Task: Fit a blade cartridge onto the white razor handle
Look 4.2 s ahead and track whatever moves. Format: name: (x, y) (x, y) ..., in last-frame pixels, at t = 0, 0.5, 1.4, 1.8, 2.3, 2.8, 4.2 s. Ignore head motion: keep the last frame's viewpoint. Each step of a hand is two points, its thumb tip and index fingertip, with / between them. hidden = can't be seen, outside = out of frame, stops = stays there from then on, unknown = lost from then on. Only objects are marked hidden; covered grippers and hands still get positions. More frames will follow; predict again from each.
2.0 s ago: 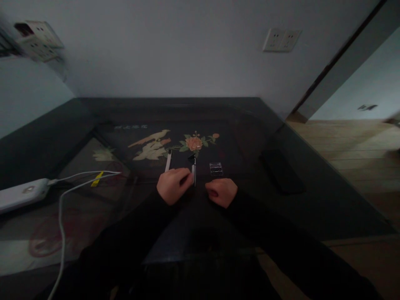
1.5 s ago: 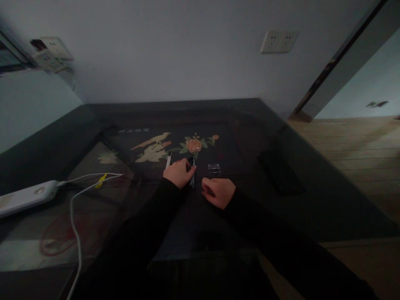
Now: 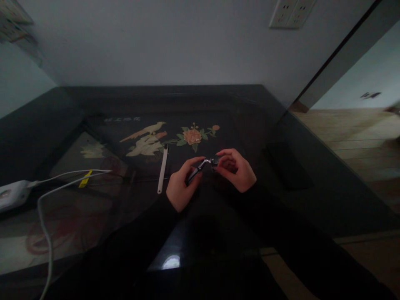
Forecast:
black and silver razor handle: (196, 171) (198, 170) (198, 171) (199, 171) (198, 169) (189, 157) (194, 168)
left hand: (200, 174)/(203, 159) (199, 174)/(203, 161) (199, 173)/(207, 162) (200, 173)/(208, 162) (198, 172)/(206, 160) (192, 162)/(191, 150) (196, 167)/(198, 162)
right hand: (214, 168)/(218, 157) (211, 172)/(211, 164) stops

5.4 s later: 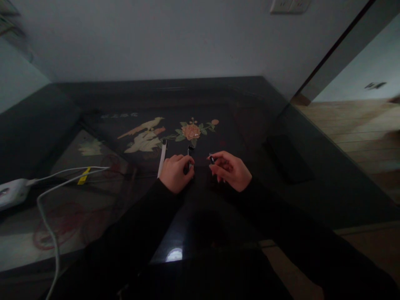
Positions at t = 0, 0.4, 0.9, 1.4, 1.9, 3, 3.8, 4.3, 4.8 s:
blade cartridge with green strip: (212, 159) (212, 159) (208, 163) (204, 167) (205, 168) (207, 174) (213, 161) (215, 159) (220, 153)
white toothbrush-like handle: (161, 163) (161, 163) (161, 163) (161, 163) (161, 163) (161, 163) (162, 165) (162, 152) (199, 165)
left hand: (191, 167)/(194, 165) (192, 167)/(194, 165) (205, 174)/(211, 168) (204, 169)/(205, 165) (205, 171)/(207, 164) (207, 175)/(208, 171) (163, 153)/(160, 156) (165, 156)/(161, 159) (199, 174)/(205, 179)
right hand: (207, 167)/(210, 160) (207, 167)/(209, 160) (203, 175)/(205, 168) (206, 169)/(206, 170) (209, 167)/(212, 171) (212, 176)/(201, 177) (217, 162)/(206, 161) (218, 160)/(208, 159) (225, 153)/(213, 154)

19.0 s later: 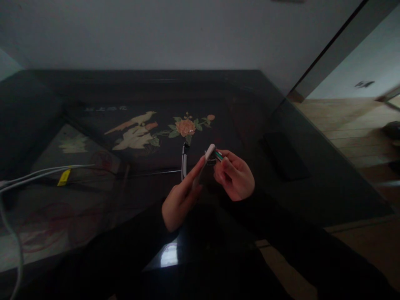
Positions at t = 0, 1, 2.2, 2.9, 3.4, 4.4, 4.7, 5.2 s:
white toothbrush-like handle: (201, 169) (203, 170) (201, 169) (208, 173) (207, 171) (204, 168) (201, 168) (209, 173)

